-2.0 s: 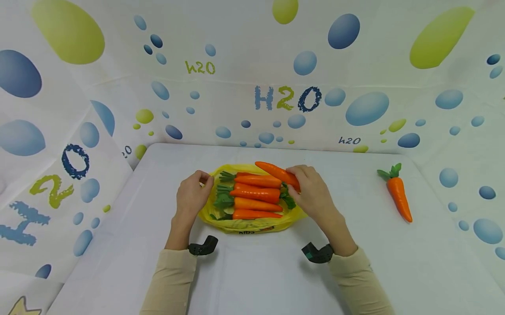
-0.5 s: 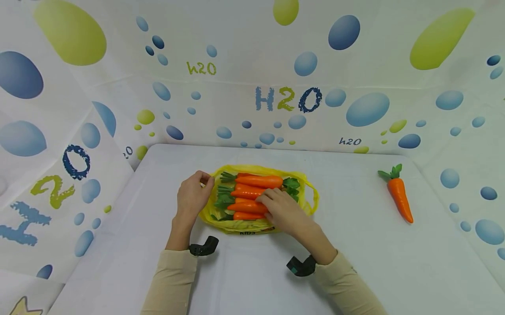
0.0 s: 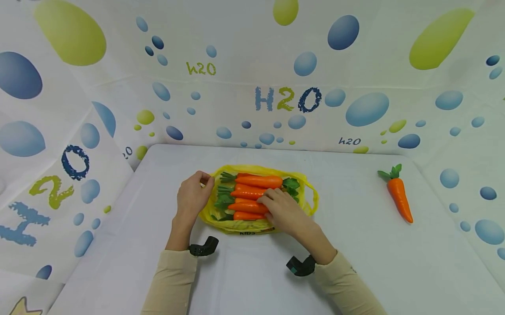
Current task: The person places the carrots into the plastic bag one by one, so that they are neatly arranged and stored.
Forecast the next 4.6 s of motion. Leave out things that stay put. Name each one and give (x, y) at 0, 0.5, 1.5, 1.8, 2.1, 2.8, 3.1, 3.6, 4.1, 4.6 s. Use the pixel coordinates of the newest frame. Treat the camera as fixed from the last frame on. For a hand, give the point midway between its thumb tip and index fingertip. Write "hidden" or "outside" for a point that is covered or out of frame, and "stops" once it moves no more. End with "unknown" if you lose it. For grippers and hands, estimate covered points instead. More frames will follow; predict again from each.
right hand: (256, 209) (259, 204) (278, 187) (287, 180) (299, 174) (325, 165) (338, 163) (363, 162) (379, 166) (386, 172)

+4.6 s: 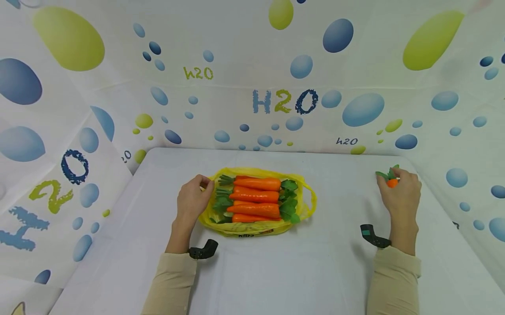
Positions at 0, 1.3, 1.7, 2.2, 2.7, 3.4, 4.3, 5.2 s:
stout orange toy carrot: (395, 190) (396, 193) (396, 193) (397, 193) (397, 193) (395, 184) (381, 170) (362, 160)
right hand: (382, 173) (393, 191) (393, 198) (396, 200) (396, 200) (394, 194) (381, 179) (363, 169)

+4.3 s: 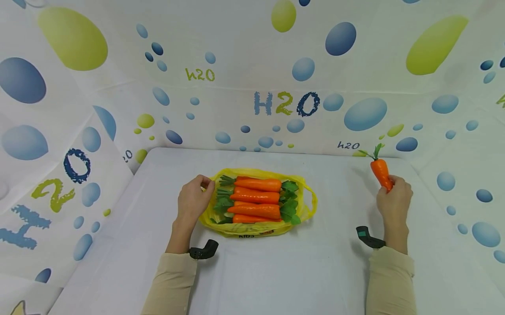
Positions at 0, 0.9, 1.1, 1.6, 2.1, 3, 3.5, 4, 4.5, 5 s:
stout orange toy carrot: (382, 172) (362, 162) (359, 161) (340, 159) (323, 159) (294, 166) (279, 173) (265, 182) (259, 186) (254, 185)
right hand: (382, 182) (364, 171) (360, 170) (343, 168) (326, 169) (298, 174) (285, 179) (273, 185) (265, 189) (263, 191)

